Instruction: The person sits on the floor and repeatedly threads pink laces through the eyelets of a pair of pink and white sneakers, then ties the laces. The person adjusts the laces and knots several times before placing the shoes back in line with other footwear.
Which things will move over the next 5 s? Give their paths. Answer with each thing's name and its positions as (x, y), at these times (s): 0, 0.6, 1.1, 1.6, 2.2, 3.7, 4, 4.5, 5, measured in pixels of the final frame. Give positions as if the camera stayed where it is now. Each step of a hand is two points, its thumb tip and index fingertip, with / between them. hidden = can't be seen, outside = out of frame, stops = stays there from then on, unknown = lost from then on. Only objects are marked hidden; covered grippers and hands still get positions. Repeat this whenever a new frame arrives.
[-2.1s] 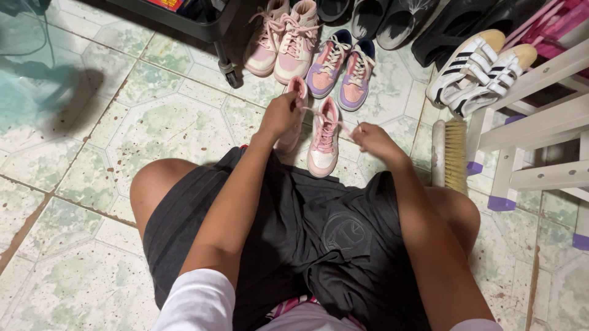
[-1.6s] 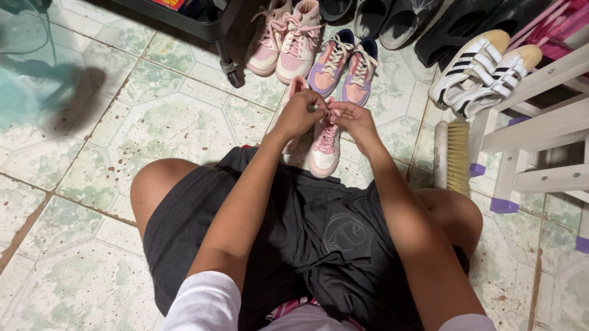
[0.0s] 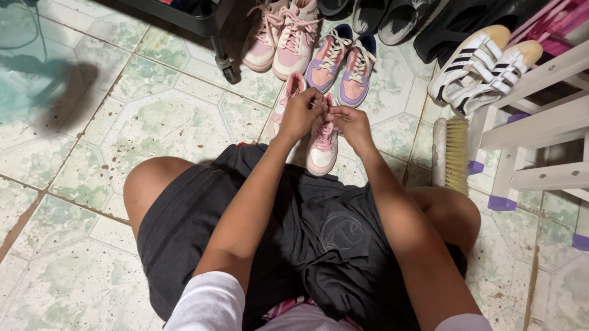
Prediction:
pink and white sneaker: (323, 140) (323, 141) (323, 142) (323, 141) (321, 141) (321, 140) (322, 134) (332, 128) (405, 88)
pink and white sneaker: (288, 106) (288, 106) (288, 106) (288, 106) (288, 106) (288, 106) (292, 107) (296, 102) (373, 62)
left hand: (323, 107)/(321, 103) (326, 119)/(323, 112) (323, 118)/(319, 113) (322, 118)/(321, 110) (321, 116)/(320, 112) (312, 127)/(304, 116) (304, 128)/(269, 105) (305, 134)/(274, 111) (368, 108)/(339, 76)
right hand: (331, 116)/(328, 113) (329, 114)/(341, 105) (329, 121)/(330, 111) (328, 118)/(328, 117) (329, 124)/(327, 120) (333, 134)/(343, 127) (310, 151)/(348, 123) (318, 149)/(342, 116) (387, 109)/(408, 93)

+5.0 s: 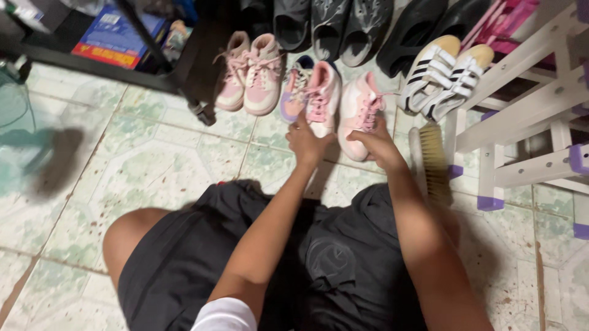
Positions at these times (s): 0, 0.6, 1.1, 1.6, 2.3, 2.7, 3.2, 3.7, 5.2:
pink and white sneaker: (363, 115) (385, 90) (381, 89) (388, 94) (395, 62) (399, 61) (395, 67) stops
pink and white sneaker: (321, 99) (360, 88) (358, 87) (358, 91) (368, 58) (372, 56) (368, 68) stops
purple and pink sneaker: (295, 90) (295, 90) (295, 90) (295, 90) (295, 90) (295, 90) (295, 90) (298, 93) (313, 46)
purple and pink sneaker: (323, 98) (323, 98) (323, 98) (323, 98) (323, 98) (323, 98) (323, 98) (325, 97) (342, 54)
left hand: (333, 137)/(300, 111) (365, 118)/(340, 95) (355, 113)/(338, 96) (365, 118)/(339, 104) (367, 89)/(353, 72) (362, 91)/(360, 75) (330, 94)/(328, 83) (309, 111)/(282, 103) (302, 87)/(299, 59)
right hand: (350, 136)/(370, 117) (368, 116)/(398, 103) (363, 119)/(396, 107) (375, 122)/(399, 116) (377, 94)/(401, 90) (381, 103)/(397, 89) (350, 112)/(361, 108) (308, 112)/(339, 108) (333, 90)/(345, 70)

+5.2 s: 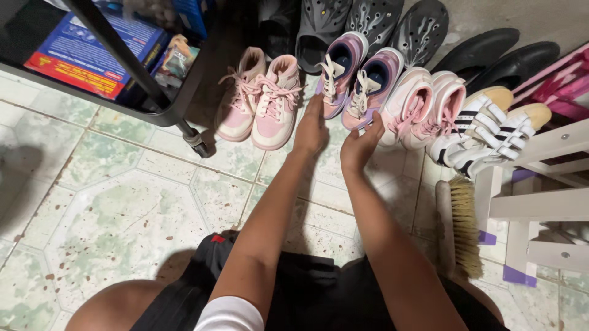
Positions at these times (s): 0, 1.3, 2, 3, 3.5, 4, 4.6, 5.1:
pink and cream high-top sneaker: (241, 97) (235, 97) (250, 64) (254, 62) (323, 157) stops
pink and cream high-top sneaker: (276, 104) (270, 101) (287, 82) (309, 91) stops
left hand: (320, 125)/(321, 92) (249, 132)/(230, 123) (253, 106)/(245, 87) (274, 122)/(250, 103) (258, 119)/(282, 108) (266, 113)/(292, 103) (262, 109)/(289, 96) (260, 108)/(288, 95)
right hand: (355, 132)/(374, 112) (281, 133)/(294, 118) (293, 122)/(311, 107) (387, 141)/(405, 130) (513, 159)/(460, 136) (515, 162)/(460, 136) (507, 162)/(457, 133) (504, 160)/(453, 133)

